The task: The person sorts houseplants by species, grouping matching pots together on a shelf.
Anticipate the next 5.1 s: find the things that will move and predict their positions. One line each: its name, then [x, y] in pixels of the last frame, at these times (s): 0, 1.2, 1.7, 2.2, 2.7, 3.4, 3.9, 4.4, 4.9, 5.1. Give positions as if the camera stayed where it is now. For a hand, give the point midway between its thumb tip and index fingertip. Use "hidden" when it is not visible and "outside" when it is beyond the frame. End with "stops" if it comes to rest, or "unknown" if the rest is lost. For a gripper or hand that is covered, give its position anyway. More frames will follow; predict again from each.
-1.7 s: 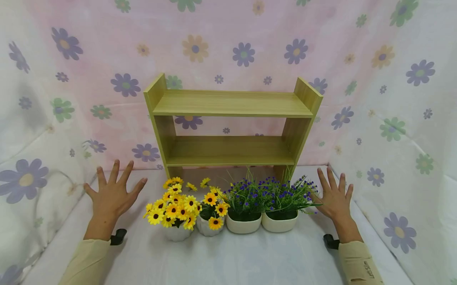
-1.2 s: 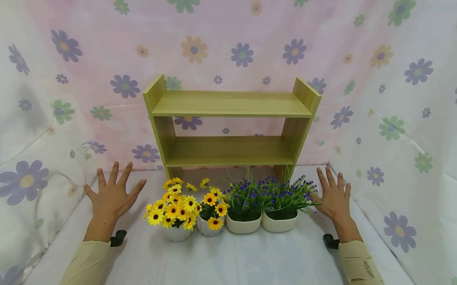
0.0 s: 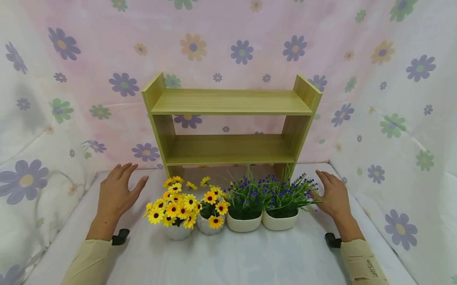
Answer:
purple flowers in oval cream pot: [281, 211] [281, 211] [281, 211] [281, 210] [284, 207] [293, 189] [288, 170] [279, 150] [259, 120] [249, 105]
left hand: [137, 172] [162, 160] stops
right hand: [310, 182] [297, 203] [288, 211] [285, 209] [287, 206] [294, 191] [290, 170] [281, 150] [261, 117] [251, 114]

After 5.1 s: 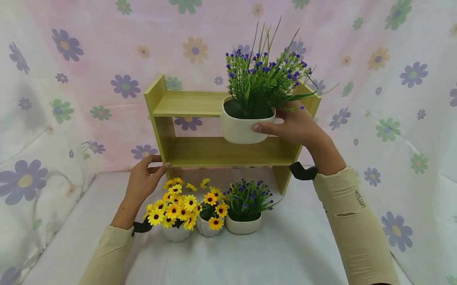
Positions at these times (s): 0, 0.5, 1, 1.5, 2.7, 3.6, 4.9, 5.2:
purple flowers in oval cream pot: [251, 108] [223, 88] [195, 83] [182, 80] [177, 79] stops
right hand: [253, 116] [223, 94] [198, 90] [184, 91] [187, 90] [224, 108] [266, 174] [268, 181]

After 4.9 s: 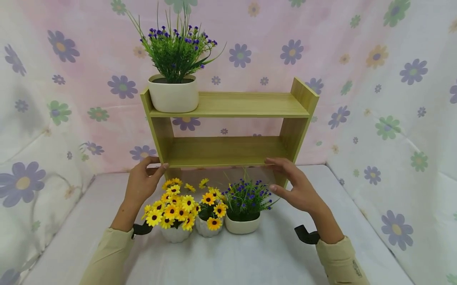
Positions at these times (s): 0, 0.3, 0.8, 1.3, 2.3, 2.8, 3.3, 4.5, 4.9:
purple flowers in oval cream pot: [243, 215] [243, 215] [243, 215] [243, 214] [249, 205] [256, 195] [267, 177] [285, 103] [287, 94]
right hand: [264, 174] [266, 181] [260, 196] [247, 209] [247, 199] [256, 190] [269, 177] [289, 107] [290, 99]

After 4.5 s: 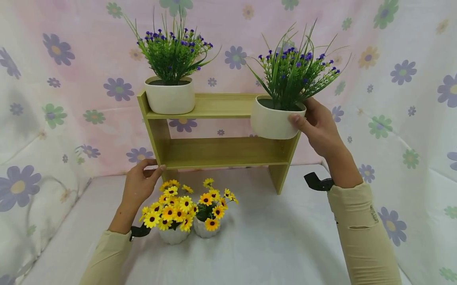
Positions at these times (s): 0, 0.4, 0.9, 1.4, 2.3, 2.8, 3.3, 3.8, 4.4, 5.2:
purple flowers in oval cream pot: [280, 104] [282, 94] [281, 91] [279, 88] [283, 82] stops
right hand: [284, 108] [285, 99] [280, 95] [281, 93] [293, 84] [303, 97] [297, 129] [271, 160] [239, 184] [214, 211]

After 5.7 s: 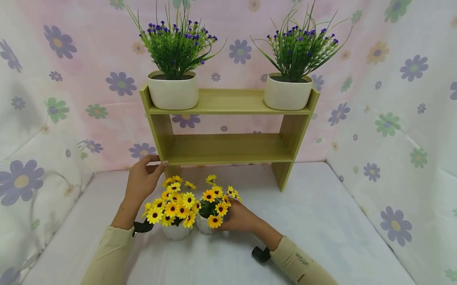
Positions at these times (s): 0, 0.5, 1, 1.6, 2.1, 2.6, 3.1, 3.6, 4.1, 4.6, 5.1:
orange-yellow daisies in ribbed white pot: [210, 212] [211, 213] [218, 207] [230, 195] [254, 175] [269, 157] [275, 146] [277, 143] [279, 141] [281, 137] [280, 137]
right hand: [206, 215] [208, 214] [215, 206] [229, 192] [248, 177] [263, 161] [270, 152] [272, 149] [276, 148] [282, 147] [266, 155]

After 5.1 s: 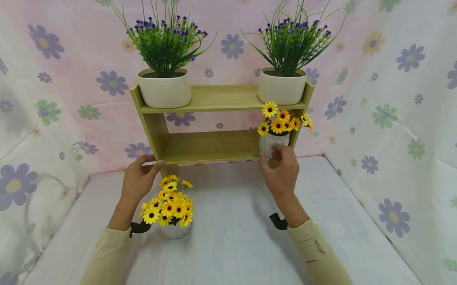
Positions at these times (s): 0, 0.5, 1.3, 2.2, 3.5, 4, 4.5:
dense yellow daisies in ribbed white pot: [171, 214] [171, 214] [171, 214] [171, 210] [177, 158] [175, 144] hidden
right hand: [262, 152] [220, 173] [175, 217] [171, 212] [179, 163] [176, 149] unknown

